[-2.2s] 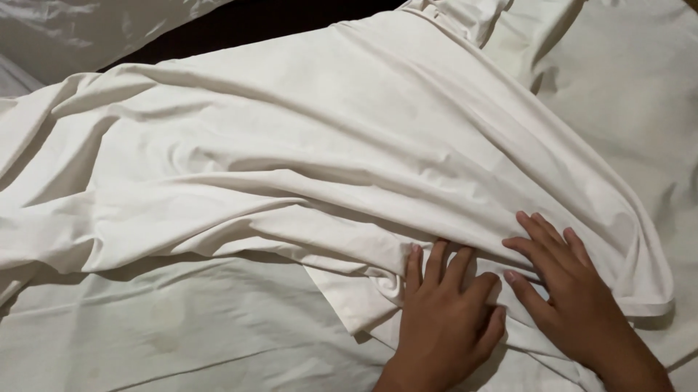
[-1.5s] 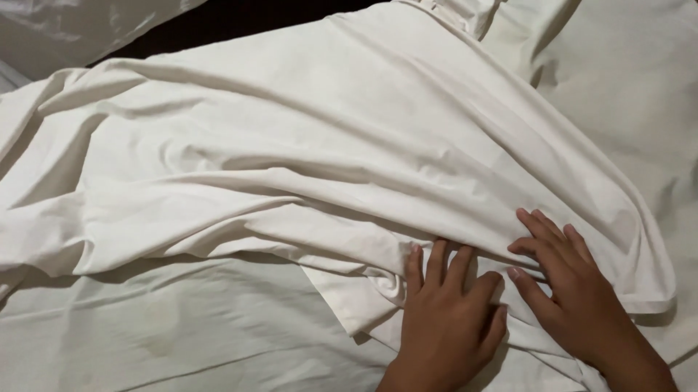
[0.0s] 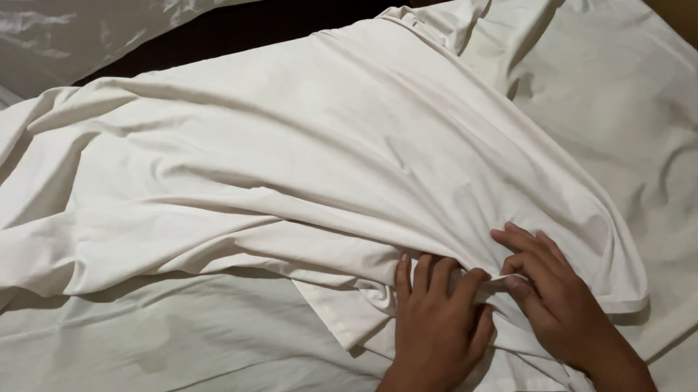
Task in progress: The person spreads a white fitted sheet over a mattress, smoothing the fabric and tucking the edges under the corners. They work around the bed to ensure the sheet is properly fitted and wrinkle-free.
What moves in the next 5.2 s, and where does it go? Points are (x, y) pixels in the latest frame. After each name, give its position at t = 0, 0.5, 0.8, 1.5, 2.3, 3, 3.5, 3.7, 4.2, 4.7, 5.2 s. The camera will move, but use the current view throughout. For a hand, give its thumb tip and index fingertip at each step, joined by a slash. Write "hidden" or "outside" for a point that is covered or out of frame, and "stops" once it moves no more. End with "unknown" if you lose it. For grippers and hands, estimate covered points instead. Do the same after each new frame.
left hand: (490, 313)/(484, 272) (479, 313)/(478, 287) (480, 317)/(485, 287) (484, 330)/(482, 310) (485, 332)/(486, 304) (490, 334)/(487, 304) (491, 329)/(487, 279) (493, 326)/(486, 283) (492, 323)/(486, 312) (491, 323)/(484, 306) (490, 324)/(485, 301)
right hand: (507, 276)/(510, 282) (509, 289)/(511, 292) (509, 287)/(511, 287) (495, 291)/(499, 281) (501, 291)/(500, 284) (500, 295)/(494, 281) (499, 285)/(492, 255) (498, 289)/(492, 252) stops

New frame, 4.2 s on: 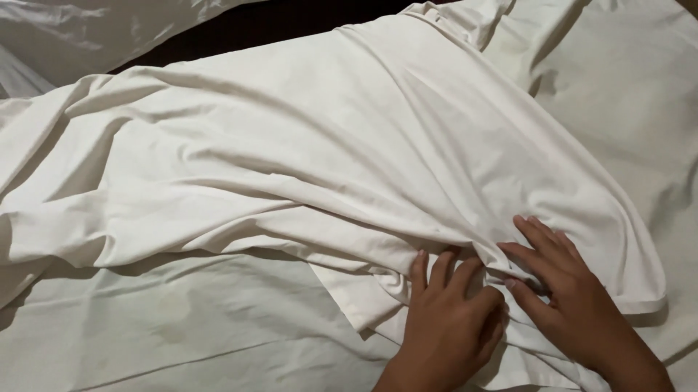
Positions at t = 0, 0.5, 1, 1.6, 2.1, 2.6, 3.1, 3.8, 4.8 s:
white bed sheet: (340, 161) (337, 164) (336, 168) (339, 180) (332, 185) (351, 218) (406, 239) (462, 250) (575, 230)
left hand: (504, 316)/(497, 305) (502, 316)/(496, 299) (501, 318)/(498, 294) (496, 308)/(484, 298) (514, 331)/(506, 321) outside outside outside outside
right hand: (511, 284)/(505, 245) (506, 285)/(504, 248) (507, 288)/(505, 248) (503, 309)/(515, 266) (578, 341)/(583, 331) outside outside outside outside

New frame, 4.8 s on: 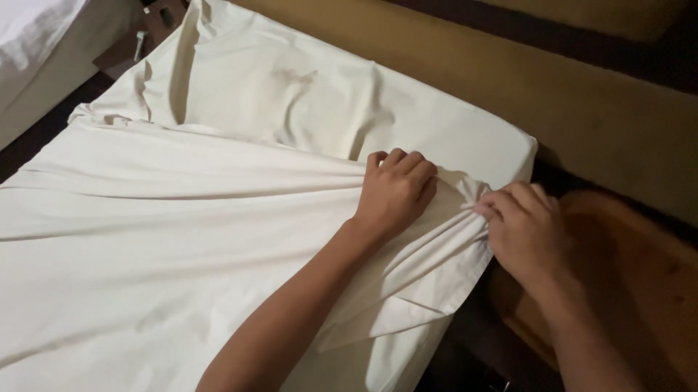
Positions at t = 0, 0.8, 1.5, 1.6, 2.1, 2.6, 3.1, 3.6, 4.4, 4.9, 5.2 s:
white bed sheet: (185, 240) (276, 183) (248, 221) (236, 233) (166, 294) (157, 322) (148, 327) (157, 315) (162, 325) (136, 357) (124, 382)
left hand: (432, 178)/(430, 177) (553, 123)/(551, 115) (493, 189)/(498, 163) (469, 211)/(471, 186) (386, 302)/(373, 288) (368, 348)/(364, 341) (345, 298)/(339, 295) (388, 324)/(382, 302) (438, 350)/(431, 321) outside outside
right hand: (479, 208)/(485, 206) (601, 154)/(606, 159) (529, 203)/(539, 171) (503, 225)/(509, 198) (422, 309)/(430, 294) (433, 313)/(428, 306) (425, 298)/(426, 276) (435, 302)/(440, 285) (491, 343)/(496, 317) (526, 340)/(515, 333) outside/(445, 377)

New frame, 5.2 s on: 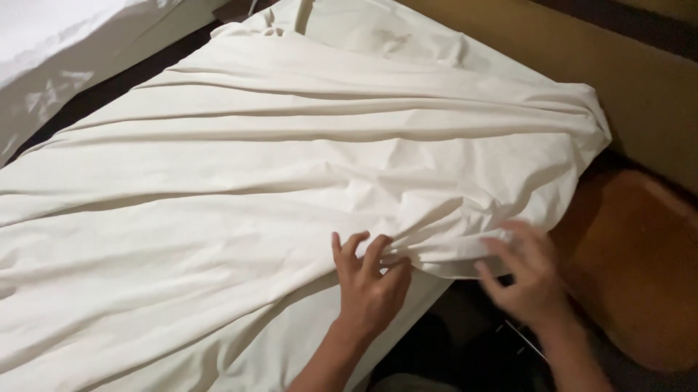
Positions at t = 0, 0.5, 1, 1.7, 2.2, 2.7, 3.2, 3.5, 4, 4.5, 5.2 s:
white bed sheet: (262, 185) (250, 201) (259, 212) (246, 230) (228, 248) (218, 255) (209, 259) (207, 263) (214, 264) (207, 272) (182, 275)
left hand: (408, 269)/(405, 265) (398, 270)/(399, 263) (382, 307)/(390, 294) (358, 358)/(348, 347) (312, 370)/(302, 361) (305, 383)/(299, 381) (289, 347)/(288, 340) (299, 365)/(287, 360) outside outside (253, 369)/(240, 345)
right hand: (484, 265)/(485, 241) (444, 269)/(435, 257) (426, 304)/(417, 279) (436, 320)/(429, 304) (364, 352)/(350, 336) (386, 354)/(376, 345) (332, 369)/(320, 343) (339, 356)/(334, 346) outside (314, 381)/(307, 370) (294, 351)/(287, 327)

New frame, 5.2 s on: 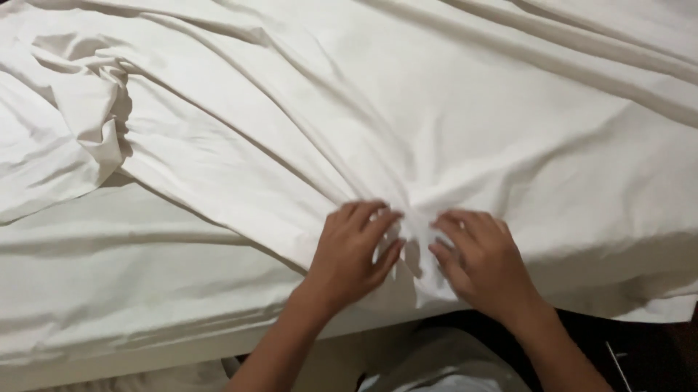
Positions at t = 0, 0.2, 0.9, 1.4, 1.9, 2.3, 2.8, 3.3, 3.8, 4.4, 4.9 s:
white bed sheet: (371, 125) (363, 115) (343, 95) (350, 84) (335, 89) (302, 103) (259, 90) (222, 91) (225, 93) (218, 101) (191, 105)
left hand: (400, 243)/(398, 216) (399, 203)/(395, 152) (383, 156)/(381, 114) (384, 151)/(381, 108) (385, 153)/(383, 112) (391, 161)/(390, 119) (273, 182)/(276, 141) (261, 180)/(259, 136) (260, 186)/(260, 139) (266, 192)/(266, 143) (267, 199)/(267, 151)
right hand: (435, 250)/(436, 225) (416, 209)/(432, 162) (388, 160)/(408, 117) (388, 157)/(405, 118) (392, 157)/(408, 121) (402, 162)/(417, 128) (285, 178)/(308, 141) (270, 184)/(282, 147) (281, 177)/(291, 150) (289, 179)/(295, 155) (295, 175)/(296, 156)

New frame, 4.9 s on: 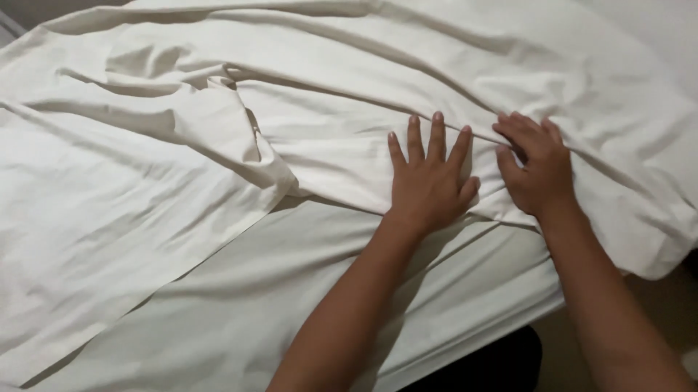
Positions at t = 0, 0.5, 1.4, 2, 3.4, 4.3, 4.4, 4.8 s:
white bed sheet: (349, 98) (364, 110) (372, 87) (360, 85) (368, 123) (391, 145) (383, 148) (357, 159)
left hand: (475, 182)/(466, 128) (484, 256)/(477, 216) (470, 136)/(467, 131) (479, 158)/(483, 145) (470, 277)/(478, 272) (450, 373)/(463, 350) (420, 352)/(439, 333) (389, 301)/(392, 292)
right hand: (501, 149)/(496, 128) (532, 212)/(527, 197) (506, 206)/(501, 194) (530, 169)/(533, 158) (565, 264)/(568, 254) (511, 351)/(530, 333) (480, 357)/(497, 335) (449, 333)/(450, 318)

